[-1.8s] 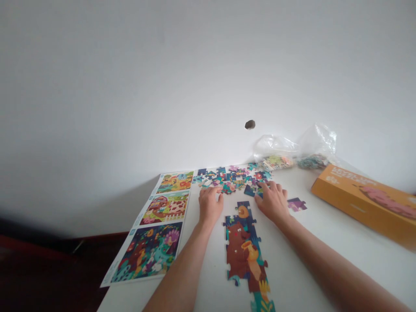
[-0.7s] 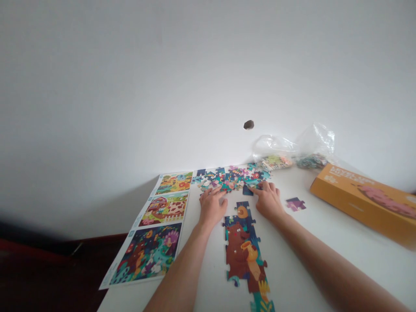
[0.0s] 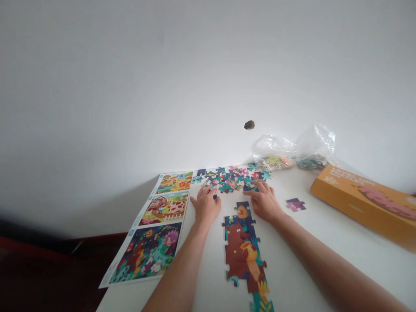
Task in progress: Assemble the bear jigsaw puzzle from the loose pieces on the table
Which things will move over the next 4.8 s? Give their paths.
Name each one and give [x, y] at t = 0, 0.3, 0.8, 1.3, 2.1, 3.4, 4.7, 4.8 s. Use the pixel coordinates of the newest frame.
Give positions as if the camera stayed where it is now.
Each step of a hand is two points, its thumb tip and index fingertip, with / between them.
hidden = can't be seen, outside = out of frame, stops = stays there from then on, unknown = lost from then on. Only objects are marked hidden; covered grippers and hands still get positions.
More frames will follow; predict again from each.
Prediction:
left hand: [216, 198]/[218, 190] [216, 198]/[220, 191] [223, 200]/[228, 194] [224, 200]/[228, 194] [224, 200]/[228, 194] [224, 200]/[228, 195] [242, 221]/[245, 211] [243, 221]/[246, 211]
right hand: [255, 199]/[244, 193] [249, 201]/[243, 197] [255, 197]/[249, 193] [259, 193]/[257, 189] [254, 196]/[252, 195] [264, 191]/[258, 186] [260, 197]/[265, 197] [259, 194]/[265, 195]

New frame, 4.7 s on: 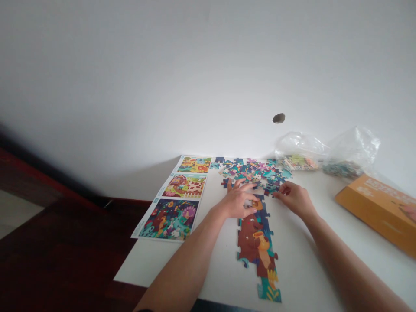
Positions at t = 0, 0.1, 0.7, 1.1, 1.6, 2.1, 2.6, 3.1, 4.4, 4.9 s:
teal leaf-pattern puzzle piece: [274, 190] [273, 187] [275, 184] [276, 184] [261, 189] [257, 189] [241, 184] [238, 258] [243, 275] hidden
left hand: [255, 212]/[259, 204] [255, 212]/[259, 203] [253, 200]/[257, 195] [254, 202]/[258, 195] [256, 199]/[259, 181] [252, 191]/[256, 181] [245, 182]/[243, 177] [237, 269]/[235, 255] [241, 292]/[256, 279] [262, 278]/[264, 248]
right hand: [275, 193]/[281, 194] [276, 190]/[281, 192] [280, 187]/[282, 188] [283, 188]/[282, 188] [267, 192]/[266, 181] [265, 193]/[263, 184] [259, 207]/[255, 190] [259, 207]/[254, 193] [258, 207]/[254, 194] [259, 204]/[254, 197]

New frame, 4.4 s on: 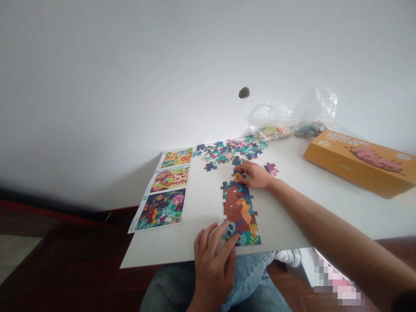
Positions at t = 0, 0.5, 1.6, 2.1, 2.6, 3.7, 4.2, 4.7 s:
teal leaf-pattern puzzle piece: [230, 236] hidden [240, 236] stops
purple and blue puzzle piece: [211, 166] [211, 166] [211, 166] [212, 166] [214, 170] [220, 170] [213, 168] [211, 168]
left hand: [228, 248]/[239, 235] [243, 233]/[243, 211] [212, 172]/[211, 165] [214, 172]/[215, 166] [215, 172]/[214, 166] [218, 167]/[217, 160] [208, 170]/[204, 159] [220, 174]/[228, 169]
right hand: [239, 180]/[234, 170] [240, 178]/[235, 173] [245, 168]/[241, 166] [243, 170]/[243, 169] [245, 170]/[246, 169] [237, 189]/[233, 176] [237, 178]/[236, 173] [240, 172]/[239, 166]

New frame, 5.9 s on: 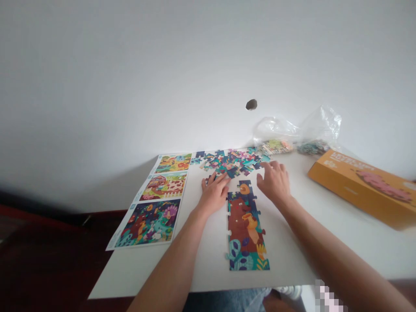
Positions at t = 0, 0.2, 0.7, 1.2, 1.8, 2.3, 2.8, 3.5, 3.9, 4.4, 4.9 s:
pink and purple puzzle piece: [272, 181] [271, 179] [263, 170] hidden hidden [272, 178] stops
left hand: [226, 188]/[232, 180] [226, 187]/[232, 180] [226, 187]/[232, 180] [227, 187]/[229, 178] [223, 183]/[221, 177] [225, 186]/[227, 176] [226, 187]/[227, 177] [224, 184]/[223, 176] [224, 184]/[221, 173] [218, 182]/[213, 173] [215, 182]/[214, 174]
right hand: [262, 174]/[262, 167] [268, 180]/[275, 177] [251, 178]/[248, 168] [253, 174]/[252, 170] [250, 174]/[249, 171] [245, 178]/[242, 173] [241, 183]/[236, 173] [243, 179]/[244, 175] [243, 180]/[244, 176] [238, 188]/[234, 182] [239, 187]/[236, 180]

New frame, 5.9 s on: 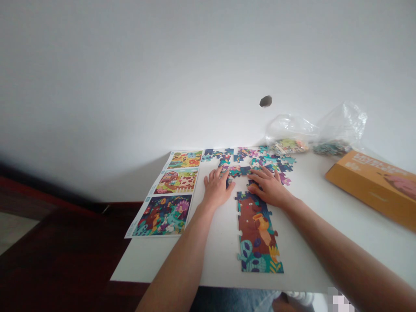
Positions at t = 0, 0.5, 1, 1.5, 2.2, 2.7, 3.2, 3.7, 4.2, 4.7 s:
teal and navy leaf puzzle piece: [206, 159] [206, 159] [206, 159] [205, 159] [214, 168] [212, 189] [216, 210] [223, 238] [230, 249] [232, 248]
left hand: [232, 183]/[229, 171] [232, 183]/[231, 173] [227, 177]/[228, 170] [204, 162]/[205, 161] [215, 169]/[212, 165] [210, 194]/[213, 189] [214, 213]/[222, 206] [221, 250]/[230, 223] [231, 263]/[239, 245] [249, 266]/[249, 221]

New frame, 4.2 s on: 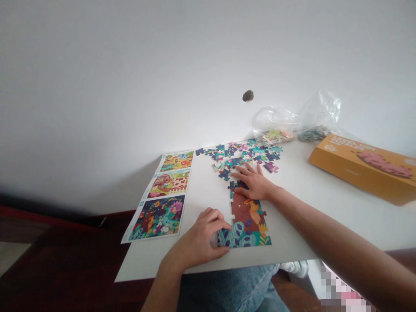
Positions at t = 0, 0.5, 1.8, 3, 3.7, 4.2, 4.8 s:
left hand: [227, 250]/[233, 232] [244, 249]/[242, 210] [219, 181]/[221, 167] [228, 179]/[227, 173] [216, 175]/[221, 169] [227, 176]/[232, 165] [227, 177]/[228, 169]

